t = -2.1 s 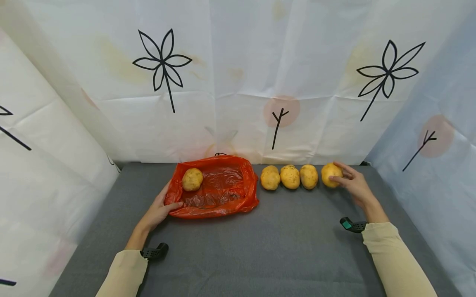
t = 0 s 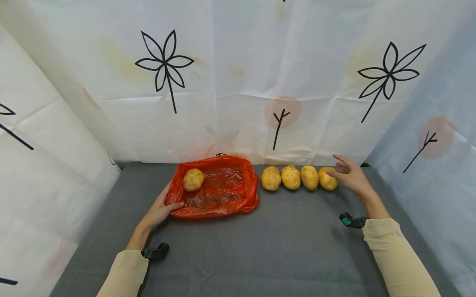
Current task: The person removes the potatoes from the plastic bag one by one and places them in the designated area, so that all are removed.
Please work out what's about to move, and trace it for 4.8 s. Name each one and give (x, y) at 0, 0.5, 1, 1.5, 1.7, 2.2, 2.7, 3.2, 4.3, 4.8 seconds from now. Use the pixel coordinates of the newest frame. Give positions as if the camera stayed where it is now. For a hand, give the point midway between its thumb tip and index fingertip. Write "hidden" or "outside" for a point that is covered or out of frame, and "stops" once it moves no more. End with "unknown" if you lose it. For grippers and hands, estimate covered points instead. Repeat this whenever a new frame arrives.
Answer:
right hand: (330, 162) (314, 157) (293, 153) (268, 152) (259, 153) (235, 161) (214, 167) (198, 173) (187, 176) (189, 178)

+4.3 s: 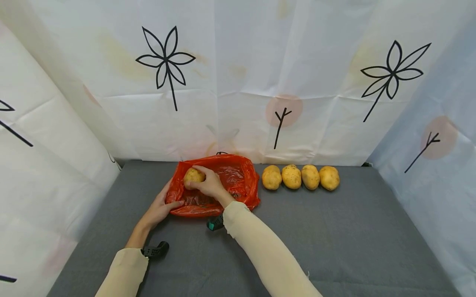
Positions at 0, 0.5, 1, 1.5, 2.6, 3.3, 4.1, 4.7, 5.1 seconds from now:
yellow potato: (194, 178) (197, 179) (205, 176) (216, 174) (253, 175) (283, 170) (325, 165) (348, 168) (355, 173)
right hand: (187, 175) (190, 177) (199, 175) (211, 173) (249, 175) (281, 169) (324, 161) (347, 162) (353, 167)

